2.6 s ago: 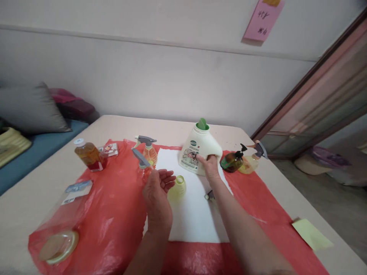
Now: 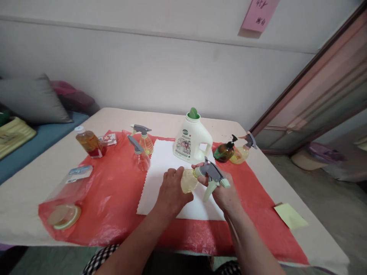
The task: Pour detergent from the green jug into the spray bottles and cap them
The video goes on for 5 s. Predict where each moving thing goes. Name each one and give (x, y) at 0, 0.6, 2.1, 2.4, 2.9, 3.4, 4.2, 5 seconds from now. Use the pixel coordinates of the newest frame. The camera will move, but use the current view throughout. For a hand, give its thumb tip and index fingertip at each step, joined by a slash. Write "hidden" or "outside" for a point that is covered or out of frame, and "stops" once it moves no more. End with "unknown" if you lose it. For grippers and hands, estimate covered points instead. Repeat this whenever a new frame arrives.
yellow spray bottle body: (188, 181) (192, 178) (220, 183) (221, 185) (217, 181) (208, 180) (212, 182) (229, 164)
gray and green spray head: (212, 173) (214, 168) (272, 162) (278, 162) (270, 160) (247, 159) (252, 160) (241, 153)
left hand: (184, 192)/(185, 172) (188, 187)/(186, 167) (224, 213)/(201, 174) (201, 176)/(212, 186) (209, 188)/(196, 171) (209, 193)/(196, 173) (204, 177)/(202, 176) (200, 180)/(192, 176)
right hand: (198, 177)/(196, 166) (198, 168)/(200, 162) (245, 161)/(234, 162) (248, 162)/(238, 163) (241, 160)/(232, 162) (229, 161)/(221, 162) (230, 158)/(220, 163) (233, 153)/(235, 152)

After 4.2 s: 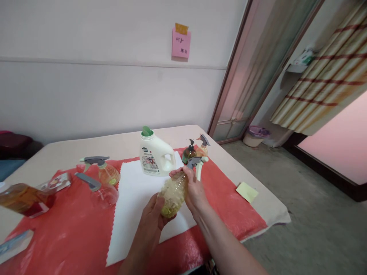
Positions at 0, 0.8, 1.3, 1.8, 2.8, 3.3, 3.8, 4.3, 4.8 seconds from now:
pale green detergent jug: (155, 154) (155, 154) (155, 154) (155, 154) (155, 154) (155, 154) (155, 154) (152, 156) (171, 167)
yellow spray bottle body: (174, 194) (193, 167) (192, 168) (192, 168) (192, 168) (192, 168) (192, 168) (192, 168) hidden
gray and green spray head: (196, 163) (199, 154) stops
pink spray bottle body: (105, 196) (105, 196) (105, 196) (101, 197) hidden (127, 198) (126, 200) (88, 211) (88, 211)
gray and green spray head: (89, 181) (89, 181) (89, 181) (91, 181) (165, 177) (190, 170) (167, 200) (154, 209) (154, 209)
left hand: (164, 193)/(167, 190) (165, 196)/(161, 193) (108, 192)/(98, 193) (111, 193)/(95, 189) unknown
right hand: (182, 166)/(177, 172) (193, 156)/(195, 154) (202, 159)/(208, 154) (172, 176)/(171, 169) (180, 179)/(172, 187) (187, 178)/(186, 174) (178, 196)/(173, 184) (146, 159)/(154, 152) (162, 174)/(174, 162)

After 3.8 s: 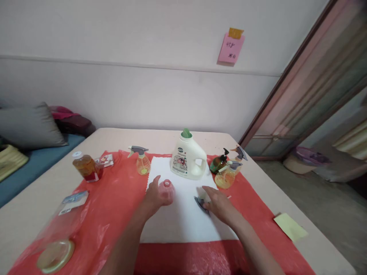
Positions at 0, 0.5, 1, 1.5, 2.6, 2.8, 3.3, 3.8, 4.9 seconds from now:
pale green detergent jug: (188, 157) (185, 156) (213, 173) (231, 189) (232, 191) stops
pink spray bottle body: (166, 192) (157, 193) stops
left hand: (171, 195)/(161, 178) (157, 172)/(148, 164) (170, 177)/(169, 176) (192, 183)/(194, 186) (180, 182)/(191, 184) (179, 182)/(192, 184) (179, 182)/(191, 182) (179, 182)/(190, 181) (180, 183)/(195, 183)
right hand: (205, 203)/(200, 189) (180, 158)/(186, 153) (203, 178)/(214, 168) (223, 197)/(223, 177) (217, 195)/(206, 171) stops

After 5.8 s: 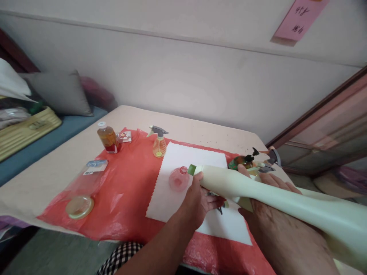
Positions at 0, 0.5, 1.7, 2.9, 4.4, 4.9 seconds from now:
pale green detergent jug: (270, 199) (269, 198) (267, 197) hidden (211, 149) (211, 149)
pink spray bottle body: (179, 179) (179, 179) (179, 179) (179, 179) hidden (195, 185)
gray and green spray head: (221, 207) (221, 207) (221, 207) (221, 207) (246, 171) (254, 174)
left hand: (200, 172)/(216, 177) (200, 172)/(215, 176) (199, 172)/(214, 175) (192, 161)/(207, 169) unknown

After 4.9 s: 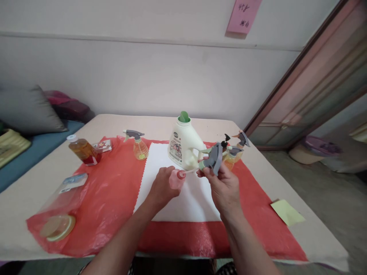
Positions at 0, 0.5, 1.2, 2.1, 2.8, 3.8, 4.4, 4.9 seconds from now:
pink spray bottle body: (177, 180) (180, 185) (194, 191) (199, 183) (202, 180) (241, 167) stops
gray and green spray head: (213, 158) (191, 169) (227, 158) (242, 154) (240, 154) (252, 154) stops
yellow spray bottle body: (140, 149) (140, 149) (140, 149) (140, 149) (140, 149) (140, 149) (140, 149) (133, 153)
gray and green spray head: (134, 134) (134, 134) (134, 134) (134, 134) (134, 134) (134, 134) (134, 134) (127, 130)
left hand: (177, 188)/(179, 173) (180, 196)/(179, 173) (180, 175)/(182, 176) (204, 201)/(181, 171) (201, 197)/(185, 171) (192, 189)/(191, 175) (158, 174)/(162, 169) (148, 177)/(150, 167)
right hand: (204, 167)/(205, 160) (184, 179)/(184, 171) (219, 164)/(211, 166) (231, 160)/(215, 161) (222, 161)/(215, 160) (237, 161)/(246, 158) (176, 174)/(177, 167) (130, 136)/(136, 140)

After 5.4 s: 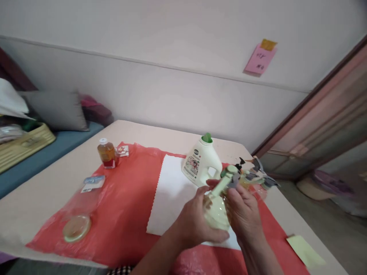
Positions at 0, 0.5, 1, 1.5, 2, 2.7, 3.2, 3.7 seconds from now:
pale green detergent jug: (202, 162) (202, 162) (202, 162) (203, 162) (247, 162) (259, 203) (257, 203) (255, 203)
yellow spray bottle body: (216, 212) (211, 225) (183, 191) stops
gray and green spray head: (230, 176) outside (237, 208) (232, 206) (232, 206) (232, 206) hidden hidden
left hand: (224, 232)/(214, 189) (214, 231)/(215, 207) (183, 200)/(181, 183) (194, 190)/(174, 166) (205, 189)/(195, 174) (200, 183)/(208, 187) (199, 183)/(208, 186) (198, 182)/(210, 184)
right hand: (224, 186)/(218, 188) (326, 196)/(307, 189) (225, 204)/(221, 198) (198, 167)/(206, 162) (244, 159)/(242, 159) (232, 208)/(238, 181) (229, 205)/(233, 180) (228, 204)/(231, 178)

